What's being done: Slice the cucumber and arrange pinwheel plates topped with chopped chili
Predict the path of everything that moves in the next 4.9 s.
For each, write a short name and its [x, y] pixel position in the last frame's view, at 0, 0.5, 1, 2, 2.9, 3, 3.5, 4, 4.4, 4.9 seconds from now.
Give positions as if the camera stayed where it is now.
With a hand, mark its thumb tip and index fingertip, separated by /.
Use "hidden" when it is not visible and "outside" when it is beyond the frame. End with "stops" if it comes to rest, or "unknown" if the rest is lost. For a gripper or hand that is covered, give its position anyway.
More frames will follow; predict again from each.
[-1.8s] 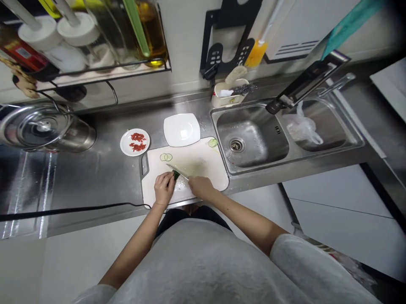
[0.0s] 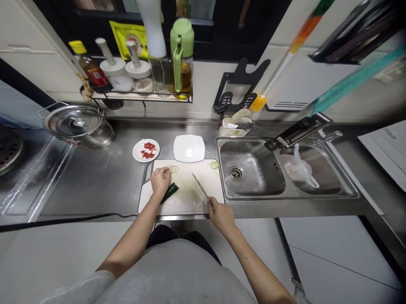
kitchen knife: [204, 193] [185, 194] [185, 195] [182, 190] [180, 188] [181, 189] [181, 189] [180, 187] [183, 188] [193, 196]
left hand: [169, 171]/[169, 170] [172, 189]/[174, 185] [172, 189]/[174, 187] [173, 190]/[174, 190] [173, 189]/[175, 189] [173, 189]/[175, 189] [173, 189]/[175, 188] [173, 189]/[175, 188] [173, 188]/[174, 186] [181, 184]/[182, 178]
right hand: [210, 202]/[209, 199] [192, 203]/[192, 202] [191, 205]/[192, 204] [192, 206]/[188, 203] [189, 202]/[185, 200] [190, 203]/[186, 201] [188, 202]/[185, 200] [188, 200]/[184, 199] [188, 196]/[189, 197] [192, 203]/[195, 192]

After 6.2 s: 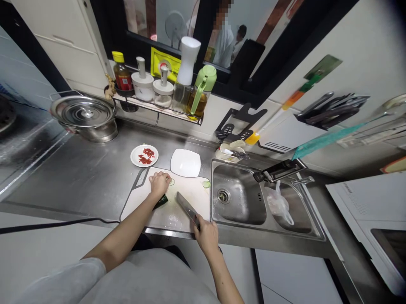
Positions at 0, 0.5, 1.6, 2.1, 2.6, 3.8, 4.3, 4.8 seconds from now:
kitchen knife: [192, 213] [184, 205] [172, 205] [171, 204] [170, 203] stops
left hand: [170, 178]/[169, 179] [159, 195]/[162, 192] [161, 200]/[163, 199] stops
right hand: [196, 223]/[195, 215] [188, 213]/[188, 212] [176, 221]/[176, 219] [177, 221]/[175, 218] [176, 219]/[173, 216] [176, 218]/[173, 216] stops

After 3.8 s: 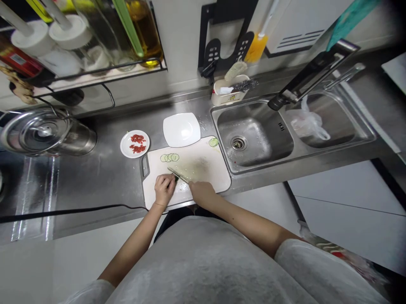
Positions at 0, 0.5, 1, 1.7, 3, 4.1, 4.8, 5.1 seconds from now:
kitchen knife: [183, 178] [182, 177] [182, 176] [201, 178] [214, 179] [188, 183] stops
thin cucumber slice: hidden hidden hidden [186, 170] [179, 157] stops
left hand: [173, 179]/[175, 178] [173, 178]/[175, 177] [173, 179]/[175, 176] [180, 172]/[178, 163] [174, 155]/[174, 156] [173, 180]/[175, 175] stops
right hand: [195, 190]/[191, 188] [195, 189]/[190, 188] [193, 187]/[190, 186] [206, 187]/[205, 173] [225, 188]/[222, 180] [195, 191]/[196, 191] stops

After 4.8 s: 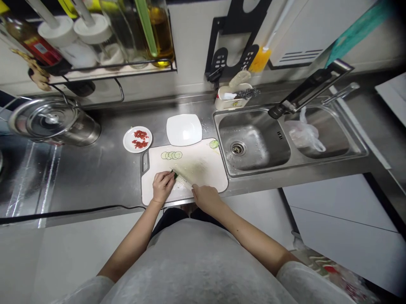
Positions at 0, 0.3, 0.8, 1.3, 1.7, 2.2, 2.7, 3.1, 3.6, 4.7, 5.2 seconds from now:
kitchen knife: [187, 180] [186, 180] [184, 178] [183, 178] [183, 177] [182, 175] [182, 174] [182, 174] [193, 175] [218, 182] [214, 176]
thin cucumber slice: hidden hidden hidden hidden hidden hidden hidden hidden [182, 168] [184, 156] [183, 155]
left hand: [173, 177]/[175, 173] [173, 177]/[174, 175] [172, 177]/[174, 175] [173, 177]/[175, 175] [173, 177]/[174, 174] [173, 176]/[174, 173] [172, 176]/[174, 173] [172, 176]/[174, 173] [158, 168]/[157, 162] [181, 154]/[183, 153] [168, 151]/[169, 149]
right hand: [193, 191]/[195, 191] [194, 191]/[194, 191] [193, 190]/[191, 189] [192, 189]/[189, 188] [192, 189]/[190, 188] [191, 188]/[189, 187] [191, 186]/[189, 185] [189, 184]/[189, 183] [199, 184]/[200, 175] [225, 192]/[225, 181] [222, 186]/[221, 181]

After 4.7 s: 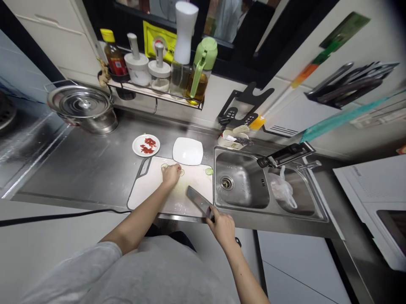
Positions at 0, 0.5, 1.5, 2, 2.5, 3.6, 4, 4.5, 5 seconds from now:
kitchen knife: [204, 205] [203, 199] [177, 194] [176, 195] [175, 193] [174, 190] stops
left hand: [180, 170]/[181, 170] [170, 164]/[171, 162] [167, 186]/[168, 185] stops
right hand: [209, 217]/[211, 207] [208, 210]/[207, 205] [181, 205]/[181, 206] [181, 207]/[180, 207] [181, 208]/[178, 206] [178, 206]/[176, 203] [179, 205]/[176, 203] stops

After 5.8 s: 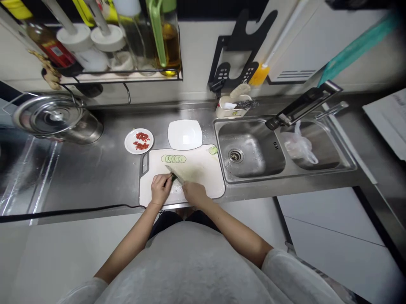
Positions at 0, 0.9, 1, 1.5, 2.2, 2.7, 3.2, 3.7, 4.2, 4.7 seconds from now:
kitchen knife: [179, 177] [205, 187] [208, 187] [212, 186] [196, 180] [183, 183] stops
dark green cucumber: [172, 178] [163, 188] [163, 188] [166, 184] [170, 180] stops
thin cucumber slice: hidden [190, 169] [187, 166] [186, 158] stops
left hand: [171, 178]/[172, 175] [187, 169]/[188, 169] [184, 166]/[186, 165] [182, 158]/[184, 157] [167, 176]/[169, 174] [172, 180]/[173, 176] stops
right hand: [184, 186]/[185, 186] [212, 197]/[212, 185] [215, 198]/[215, 188] [219, 196]/[220, 188] [200, 190]/[202, 187] [190, 192]/[191, 192] [189, 193]/[191, 194] [188, 194]/[188, 194] [187, 195]/[186, 193] [188, 199]/[187, 194]

